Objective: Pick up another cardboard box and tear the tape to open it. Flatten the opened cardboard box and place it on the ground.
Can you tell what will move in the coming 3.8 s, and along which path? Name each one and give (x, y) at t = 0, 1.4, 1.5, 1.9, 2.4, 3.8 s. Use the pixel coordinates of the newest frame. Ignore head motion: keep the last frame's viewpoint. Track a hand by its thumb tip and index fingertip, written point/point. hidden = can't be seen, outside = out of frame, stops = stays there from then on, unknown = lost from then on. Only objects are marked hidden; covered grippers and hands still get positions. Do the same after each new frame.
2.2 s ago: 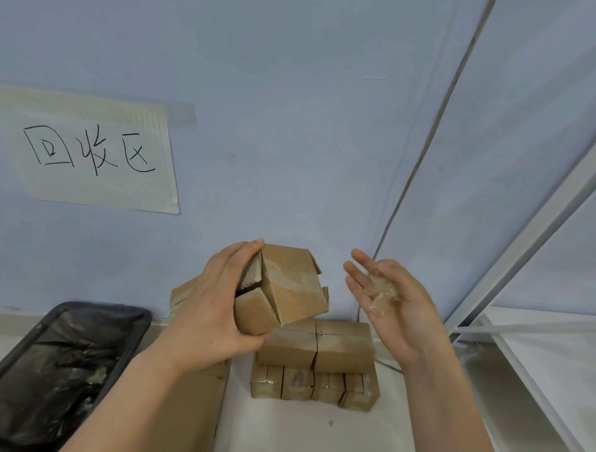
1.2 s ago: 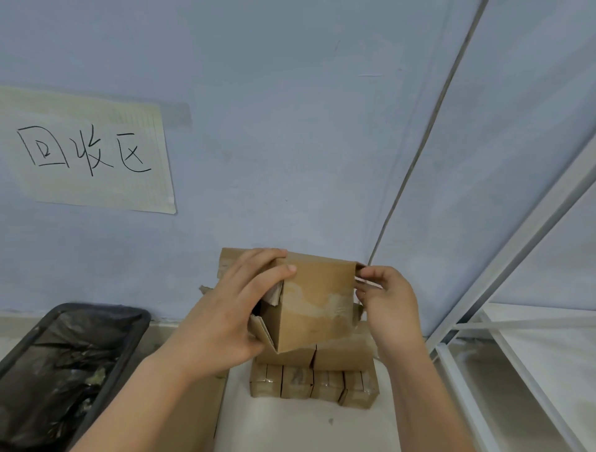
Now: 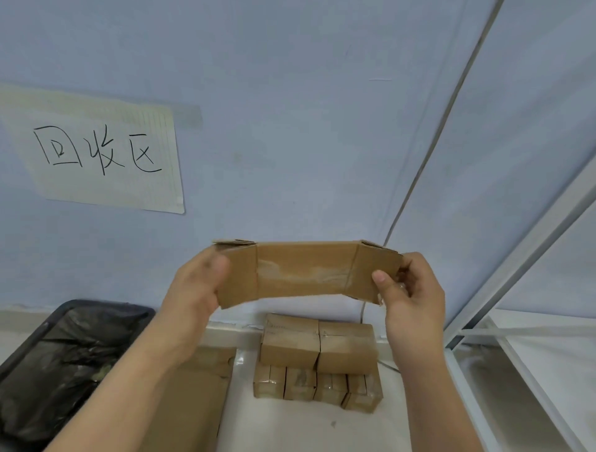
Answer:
small brown cardboard box: (305, 270) (278, 318) (280, 314) (301, 263) (325, 236) (197, 411)
crumpled wad of clear tape: (382, 298) (390, 322) (389, 324) (396, 316) (392, 305) hidden
left hand: (238, 260)/(255, 253) (237, 313)/(254, 282) (240, 313)/(253, 287) (263, 318)/(273, 285) (269, 288)/(254, 291) (152, 410)/(143, 404)
right hand: (373, 270)/(380, 275) (374, 272)/(367, 289) (373, 272)/(364, 289) (376, 279)/(384, 257) (391, 262)/(398, 255) (225, 400)/(226, 392)

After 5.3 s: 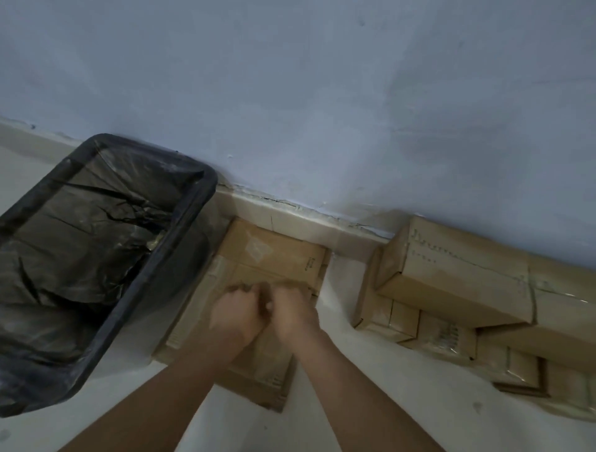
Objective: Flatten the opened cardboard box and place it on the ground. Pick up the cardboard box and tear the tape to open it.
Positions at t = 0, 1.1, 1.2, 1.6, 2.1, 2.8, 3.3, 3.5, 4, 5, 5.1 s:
small brown cardboard box: (456, 275) (456, 275) (456, 275) (456, 275) (456, 275) (456, 275) (466, 280) (450, 273) (434, 276) hidden hidden
crumpled wad of clear tape: hidden (213, 206) (123, 182) outside hidden hidden hidden hidden hidden (69, 318) (69, 318)
left hand: (270, 299)/(264, 283) (228, 224)/(223, 212) (161, 197)/(129, 186) (58, 177)/(4, 170) (63, 167)/(55, 207) (484, 215)/(410, 160) (468, 272)/(410, 228) (466, 294)/(416, 228) (422, 257)/(385, 228) unknown
right hand: (274, 301)/(268, 298) (306, 183)/(315, 190) (352, 192)/(352, 204) (493, 147)/(475, 174) (480, 173)/(455, 193) outside (583, 329)/(567, 307) (539, 319)/(543, 282) (517, 294)/(512, 289) unknown

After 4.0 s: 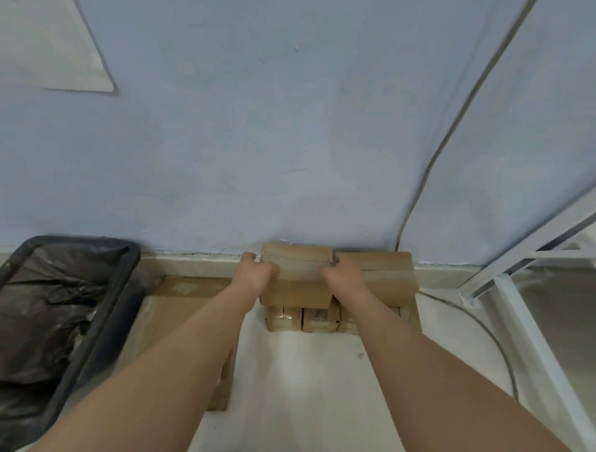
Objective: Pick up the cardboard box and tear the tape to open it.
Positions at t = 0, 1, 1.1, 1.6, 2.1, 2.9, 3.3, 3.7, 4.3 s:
small brown cardboard box: (297, 275) (348, 230) (339, 227) (314, 211) (284, 217) (281, 319) (292, 319) (290, 296) (275, 202)
right hand: (321, 270)/(323, 269) (457, 217)/(395, 248) (448, 212)/(388, 240) (360, 195)/(352, 110) (320, 241)/(274, 225) (319, 221)/(292, 255) (356, 212)/(345, 238) (363, 201)/(349, 209) (343, 156)/(334, 171)

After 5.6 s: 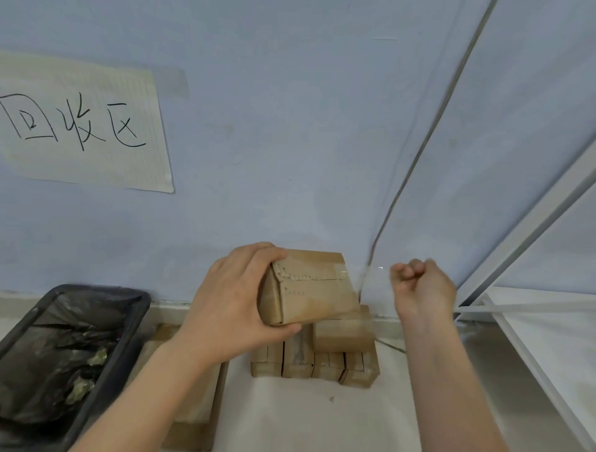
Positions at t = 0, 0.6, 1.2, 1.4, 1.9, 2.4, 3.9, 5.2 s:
small brown cardboard box: (305, 287) (295, 288) (275, 303) (271, 293) (284, 288) (278, 274) (274, 284) (264, 326)
strip of clear packing tape: (368, 270) (332, 277) (314, 276) (307, 275) (321, 285) (303, 276) hidden hidden
left hand: (303, 332)/(291, 253) (269, 326)/(265, 264) (286, 339)/(271, 277) (284, 330)/(266, 264) (291, 331)/(278, 256) (285, 311)/(265, 244) (269, 321)/(270, 239) (251, 362)/(271, 279)
right hand: (408, 268)/(420, 267) (317, 273)/(344, 288) (270, 296)/(307, 300) (321, 270)/(349, 282) (309, 263)/(303, 261) (307, 256)/(309, 273) (326, 254)/(308, 254) (292, 297)/(259, 316)

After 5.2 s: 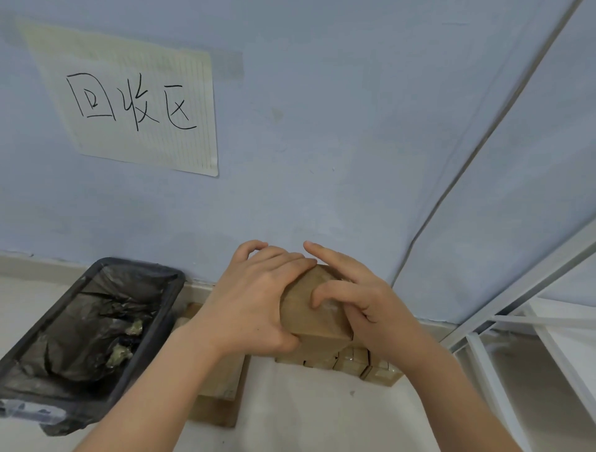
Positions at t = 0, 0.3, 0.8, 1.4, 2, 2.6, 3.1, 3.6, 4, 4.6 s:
small brown cardboard box: (313, 315) (315, 319) (313, 317) (307, 271) (314, 269) (318, 288) (339, 284) (337, 282) (334, 285) (323, 278)
strip of clear packing tape: hidden hidden hidden hidden (355, 269) (342, 269) (387, 278) (379, 276) (370, 281) (378, 277)
left hand: (300, 349)/(319, 269) (302, 351)/(327, 270) (299, 350)/(325, 270) (296, 307)/(298, 247) (305, 314)/(301, 243) (356, 310)/(320, 230) (359, 319)/(325, 238) (339, 321)/(322, 238) (314, 334)/(301, 258) (330, 316)/(321, 251)
right hand: (343, 289)/(309, 304) (341, 290)/(314, 310) (343, 291)/(310, 309) (303, 280)/(320, 271) (375, 248)/(369, 250) (353, 256)/(353, 259) (407, 267)/(421, 265) (352, 263)/(370, 277) (351, 268)/(372, 287) (370, 262)/(376, 239)

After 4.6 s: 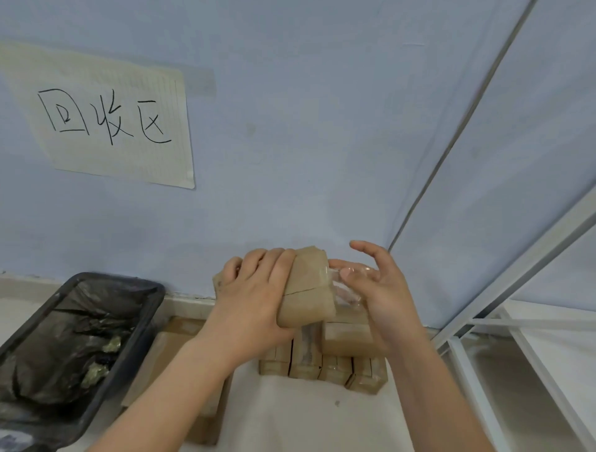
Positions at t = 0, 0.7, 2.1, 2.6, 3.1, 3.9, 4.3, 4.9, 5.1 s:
small brown cardboard box: (293, 287) (308, 299) (302, 281) (308, 265) (302, 249) (280, 270) (296, 289) (287, 281) (287, 278)
strip of clear packing tape: (346, 285) (367, 295) hidden (374, 315) (360, 295) (361, 311) (361, 321) (373, 308) (378, 318)
left hand: (299, 325)/(292, 261) (295, 337)/(314, 263) (269, 314)/(288, 241) (263, 286)/(257, 255) (279, 274)/(264, 249) (226, 239)/(239, 259) (254, 270)/(258, 283) (240, 259)/(246, 241) (239, 250)/(243, 227)
right hand: (339, 271)/(344, 248) (365, 263)/(356, 270) (363, 281)/(337, 277) (360, 280)/(329, 268) (339, 266)/(355, 246) (351, 293)/(328, 298) (350, 281)/(322, 306) (350, 265)/(347, 282) (349, 278)/(329, 279)

